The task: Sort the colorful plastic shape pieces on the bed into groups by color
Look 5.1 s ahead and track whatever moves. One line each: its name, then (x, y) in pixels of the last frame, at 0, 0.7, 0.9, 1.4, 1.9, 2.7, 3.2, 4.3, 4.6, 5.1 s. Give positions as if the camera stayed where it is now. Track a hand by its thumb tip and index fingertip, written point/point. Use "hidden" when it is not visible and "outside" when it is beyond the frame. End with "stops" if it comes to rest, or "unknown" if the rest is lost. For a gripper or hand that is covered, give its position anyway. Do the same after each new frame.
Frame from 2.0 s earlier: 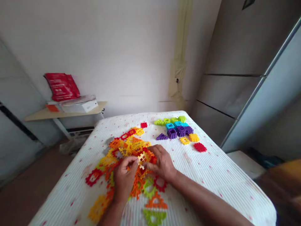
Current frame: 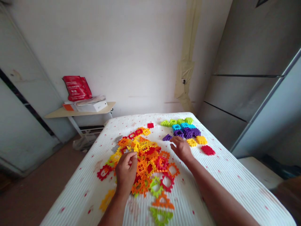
yellow open square frame piece: hidden hidden hidden (152, 144) (166, 143) (177, 151) (179, 145) stops
yellow window-grid square piece: (146, 132) (146, 132) (146, 132) (146, 132) (146, 132) (146, 132) (146, 132) (148, 131) (149, 130) (154, 143)
left hand: (135, 156)/(136, 154) (136, 157)/(138, 155) (137, 157)/(138, 155) (137, 157)/(138, 155) (137, 157)/(138, 155) (137, 157)/(138, 155) (137, 157)/(138, 156) (146, 135)/(147, 131) (146, 133)/(148, 130) (149, 148)/(151, 138)
right hand: (173, 144)/(170, 142) (157, 146)/(156, 148) (156, 145)/(156, 147) (152, 144)/(156, 144) (168, 143)/(169, 147) (179, 155)/(181, 152) (181, 148)/(183, 147) (175, 152)/(176, 156) (175, 152)/(175, 156) (173, 149)/(173, 149)

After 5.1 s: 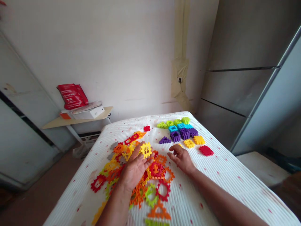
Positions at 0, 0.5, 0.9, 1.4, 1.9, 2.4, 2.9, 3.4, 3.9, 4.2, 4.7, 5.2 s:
yellow window-grid square piece: (146, 150) (151, 158) (150, 159) (179, 141) (189, 141) stops
yellow open square frame piece: hidden hidden hidden hidden hidden hidden (140, 148) (142, 147) (139, 147) (146, 157) (151, 161) (178, 146)
yellow open square frame piece: hidden hidden hidden hidden hidden hidden hidden hidden (137, 152) (144, 160) (149, 165) (143, 160)
left hand: (142, 155)/(144, 144) (152, 165)/(150, 149) (153, 167)/(149, 148) (138, 158)/(136, 153) (137, 158)/(137, 156) (123, 156)/(123, 152) (137, 151)/(141, 147) (140, 153)/(140, 149) (137, 152)/(137, 153) (143, 159)/(141, 163) (146, 162)/(146, 163) (141, 162)/(141, 161)
right hand: (170, 153)/(169, 152) (154, 170)/(156, 156) (155, 170)/(155, 158) (181, 146)/(180, 141) (191, 145)/(190, 140) (190, 146)/(189, 142) (180, 146)/(178, 145) (179, 146)/(177, 147) (172, 150)/(169, 149) (159, 164)/(157, 153) (157, 166)/(155, 155) (181, 150)/(181, 143)

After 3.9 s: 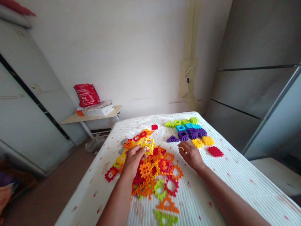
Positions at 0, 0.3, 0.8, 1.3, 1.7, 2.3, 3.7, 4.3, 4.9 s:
yellow open square frame piece: (149, 144) (155, 153) (160, 157) (186, 145) (186, 147) (185, 146) hidden hidden hidden
yellow open square frame piece: (147, 148) (154, 156) (158, 161) (152, 156) (152, 155) (154, 154) (186, 146) stops
left hand: (147, 148)/(147, 149) (152, 155)/(150, 159) (156, 158)/(155, 159) (151, 157)/(150, 157) (150, 157)/(151, 157) (151, 158)/(153, 157) (147, 157)/(150, 153) (148, 157)/(152, 154) (144, 156)/(147, 152)
right hand: (181, 148)/(177, 148) (168, 161)/(166, 150) (166, 162)/(164, 152) (189, 150)/(189, 142) (188, 151)/(189, 144) (184, 148)/(184, 145) (187, 149)/(188, 142) (187, 150)/(189, 145) (186, 150)/(189, 146)

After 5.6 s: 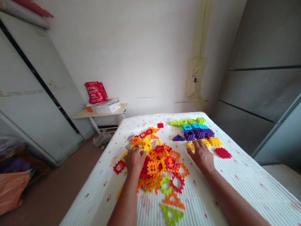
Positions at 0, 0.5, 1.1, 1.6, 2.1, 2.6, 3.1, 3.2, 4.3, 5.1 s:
yellow window-grid square piece: hidden (142, 149) (169, 155) (198, 140) (205, 141) stops
red solid square piece: (160, 126) (160, 126) (160, 126) (160, 126) (160, 126) (160, 126) (160, 126) (160, 126) (160, 126) (168, 135)
left hand: (144, 152)/(143, 151) (140, 149)/(140, 147) (161, 157)/(166, 157) (157, 155)/(160, 150) (157, 154)/(160, 151) (157, 154)/(160, 151) (156, 154)/(159, 151) (153, 153)/(156, 150) (125, 150)/(124, 146) (125, 145)/(124, 140)
right hand: (190, 148)/(193, 144) (186, 149)/(185, 148) (173, 164)/(173, 155) (198, 143)/(201, 137) (205, 144)/(208, 139) (205, 145)/(207, 142) (204, 143)/(205, 140) (195, 146)/(194, 143) (160, 146)/(160, 146) (159, 128)/(160, 127)

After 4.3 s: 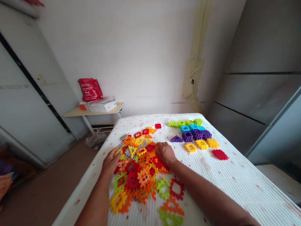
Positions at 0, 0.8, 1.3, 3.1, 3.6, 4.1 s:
red solid square piece: (158, 126) (166, 136) (173, 144) (219, 153) stops
left hand: (121, 152)/(119, 148) (121, 146)/(120, 141) (107, 146)/(107, 145) unknown
right hand: (158, 147)/(157, 147) (156, 129)/(157, 127) (174, 142)/(168, 143) (217, 155)/(222, 151) (214, 153)/(221, 151) (215, 153)/(222, 151)

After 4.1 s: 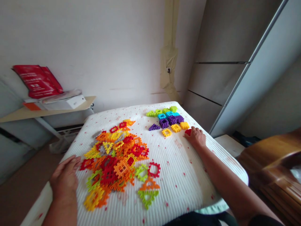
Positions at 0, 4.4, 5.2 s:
red open square frame piece: (154, 169) (181, 137) (181, 138)
left hand: (78, 159)/(75, 159) (79, 159)/(75, 159) (88, 162)/(88, 166)
right hand: (186, 134)/(191, 131) (181, 140)/(182, 139) (154, 147)/(152, 149)

